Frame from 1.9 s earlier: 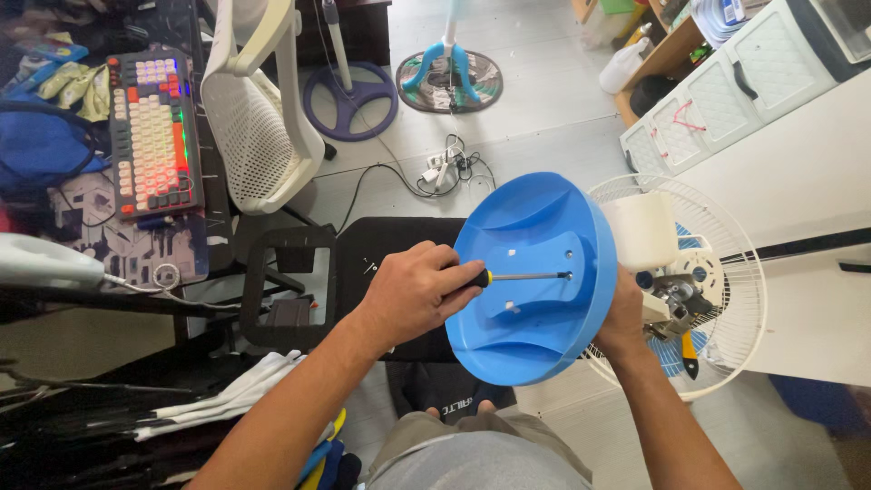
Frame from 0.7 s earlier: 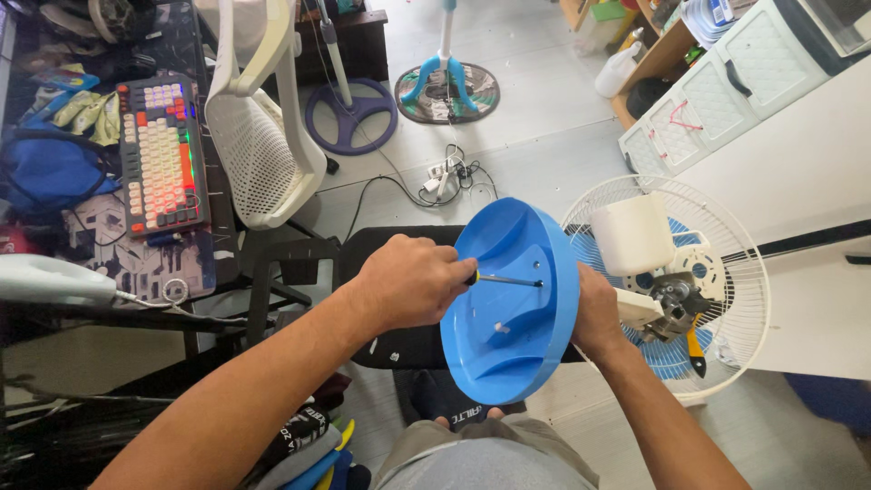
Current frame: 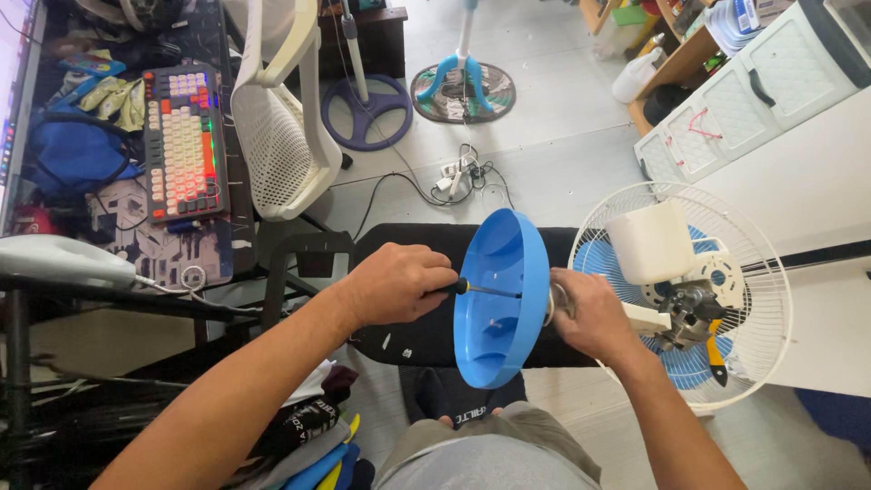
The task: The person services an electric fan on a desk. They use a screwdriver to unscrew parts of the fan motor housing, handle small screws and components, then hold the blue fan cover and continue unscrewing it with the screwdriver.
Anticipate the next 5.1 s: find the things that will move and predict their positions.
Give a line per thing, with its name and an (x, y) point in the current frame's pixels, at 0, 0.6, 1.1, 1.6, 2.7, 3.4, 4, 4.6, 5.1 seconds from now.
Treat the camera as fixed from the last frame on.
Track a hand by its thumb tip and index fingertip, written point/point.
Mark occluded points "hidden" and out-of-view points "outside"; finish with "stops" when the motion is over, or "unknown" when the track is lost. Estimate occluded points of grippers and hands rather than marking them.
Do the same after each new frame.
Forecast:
black and yellow screwdriver: (470, 287) (472, 286) (464, 293) (448, 293) (446, 306) (464, 310) (469, 310) (472, 305) (469, 312)
blue plastic fan base cover: (501, 298) (504, 296) (497, 307) (484, 302) (484, 304) (500, 311) stops
left hand: (439, 299)/(452, 282) (445, 299)/(455, 288) (443, 309)/(443, 289) (418, 308)/(417, 289) (428, 316)/(438, 297) (441, 305)/(448, 309) (444, 319)/(457, 303) (444, 317)/(447, 295) (451, 313)/(450, 304)
right hand: (556, 306)/(552, 272) (528, 278)/(531, 237) (517, 290)/(521, 250) (490, 288)/(500, 244) (493, 311)/(498, 259) (529, 300)/(524, 262) (531, 327)/(533, 267) stops

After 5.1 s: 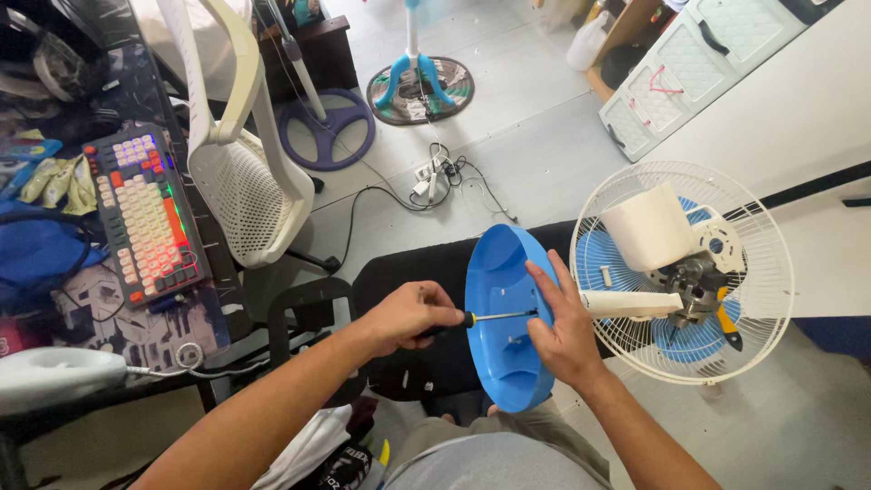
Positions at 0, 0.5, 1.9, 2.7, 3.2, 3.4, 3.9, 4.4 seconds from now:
left hand: (458, 325)/(454, 314) (452, 328)/(452, 307) (451, 338)/(450, 316) (452, 332)/(448, 310) (453, 342)/(445, 315) (454, 328)/(451, 308) (448, 321)/(438, 305) (448, 329)/(439, 302)
right hand: (537, 322)/(529, 263) (533, 316)/(523, 260) (535, 306)/(520, 280) (532, 302)/(519, 273) (531, 294)/(518, 268) (532, 294)/(517, 267) (532, 285)/(515, 256) (530, 290)/(514, 260)

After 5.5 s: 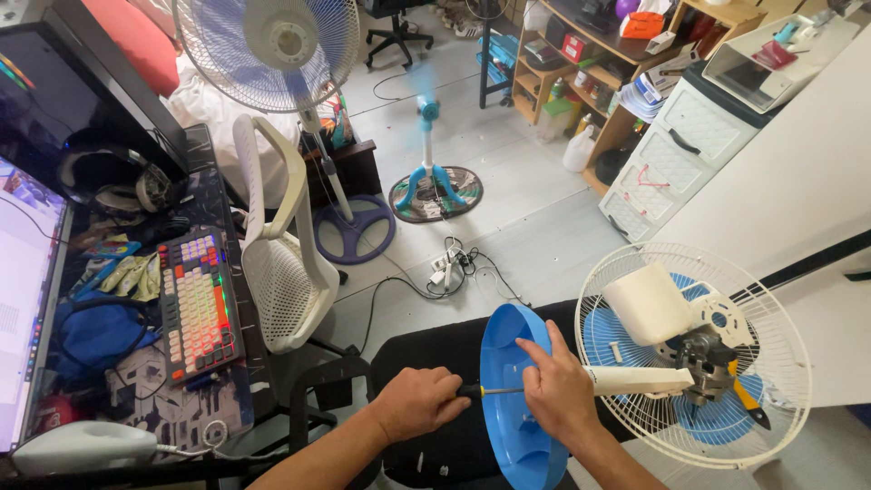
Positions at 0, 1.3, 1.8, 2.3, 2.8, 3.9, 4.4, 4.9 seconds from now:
black and yellow screwdriver: (485, 391) (500, 384) (503, 379) (508, 393) (508, 397) (506, 367) stops
blue plastic fan base cover: (524, 397) (535, 386) (539, 381) (543, 388) (542, 386) (551, 381) stops
left hand: (467, 405)/(457, 389) (475, 399)/(464, 383) (475, 403)/(464, 384) (484, 410)/(472, 389) (489, 405)/(477, 409) (488, 392)/(476, 379) (493, 392)/(482, 378) (490, 390)/(482, 374)
right hand: (533, 365)/(520, 339) (568, 347)/(553, 317) (577, 339)/(559, 310) (583, 348)/(564, 317) (582, 345)/(565, 314) (607, 359)/(594, 333) stops

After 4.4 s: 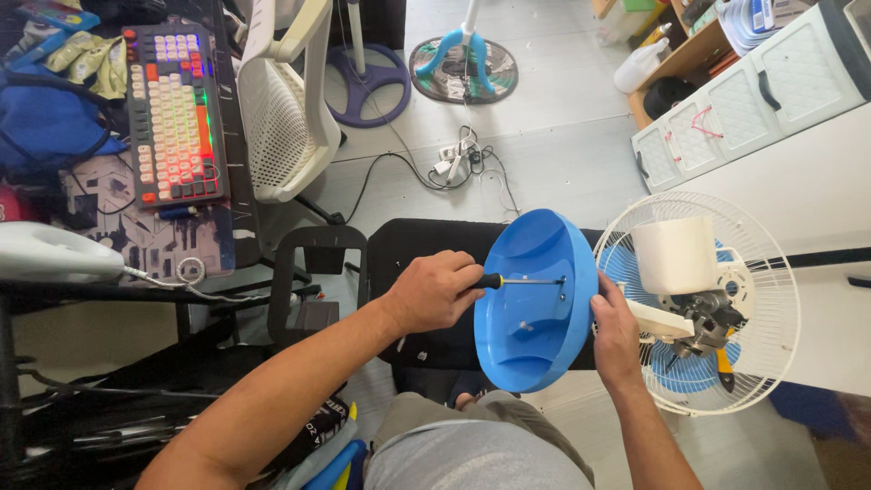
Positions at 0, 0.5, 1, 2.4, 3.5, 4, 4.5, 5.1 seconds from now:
black and yellow screwdriver: (504, 282) (503, 280) (504, 279) (509, 276) (503, 298) (504, 308) (503, 321) (493, 305)
blue plastic fan base cover: (535, 301) (535, 301) (535, 302) (537, 303) (532, 321) (534, 331) (533, 337) (523, 333)
left hand: (480, 298)/(474, 282) (479, 295)/(475, 278) (479, 295)/(475, 278) (477, 284)/(486, 275) (476, 311)/(496, 290) (480, 324)/(499, 303) (488, 330)/(497, 313) (457, 318)/(479, 299)
right hand: (601, 297)/(595, 270) (600, 299)/(592, 271) (600, 299)/(593, 271) (597, 292)/(594, 267) (588, 269)/(571, 244) (565, 303)/(572, 252) (567, 309)/(573, 261) (551, 302)/(561, 255)

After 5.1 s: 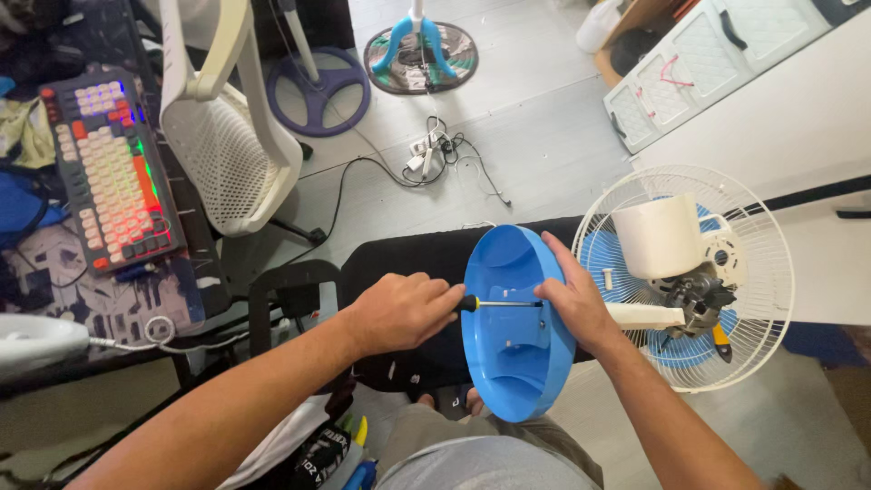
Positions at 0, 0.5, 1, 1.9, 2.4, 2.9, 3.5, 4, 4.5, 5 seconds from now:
black and yellow screwdriver: (480, 302) (477, 310) (474, 306) (463, 292) (461, 291) (461, 282) (453, 282) (457, 284) (452, 285) (459, 279)
blue plastic fan base cover: (517, 323) (513, 322) (510, 323) (503, 311) (501, 311) stops
left hand: (447, 322)/(465, 299) (459, 315)/(464, 304) (445, 320)/(446, 294) (440, 301)/(437, 282) (429, 310)/(430, 289) (429, 292)/(427, 275) (433, 275)/(427, 277) (424, 297)/(444, 285) (431, 295)/(432, 279) (443, 283)/(439, 265)
right hand: (540, 288)/(544, 237) (533, 285)/(535, 236) (530, 289)/(535, 238) (519, 268)/(525, 223) (516, 266)/(522, 221) (513, 259)/(521, 217) stops

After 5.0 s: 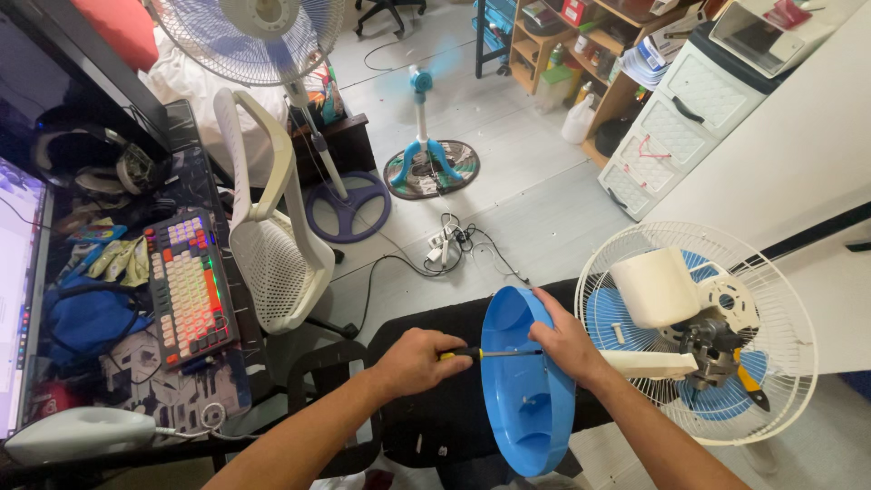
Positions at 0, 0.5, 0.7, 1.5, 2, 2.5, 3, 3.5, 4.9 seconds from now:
black and yellow screwdriver: (485, 354) (486, 347) (490, 354) (498, 365) (500, 360) stops
blue plastic fan base cover: (527, 380) (530, 378) (534, 377) (543, 378) (543, 379) (541, 376) (540, 374) (542, 375) (544, 381)
left hand: (469, 359)/(464, 343) (455, 364)/(455, 340) (467, 361)/(457, 356) (474, 371)/(464, 359) (478, 376)/(472, 356) (471, 380)/(467, 355) (477, 370)/(468, 359) (478, 373)/(462, 366) (468, 373)/(467, 358)
right hand: (533, 330)/(534, 290) (537, 328)/(537, 290) (541, 325)/(541, 288) (552, 332)/(550, 292) (554, 331)/(552, 291) (551, 329)/(548, 289) (551, 327)/(551, 285) (553, 330)/(550, 289) (560, 335)/(556, 294)

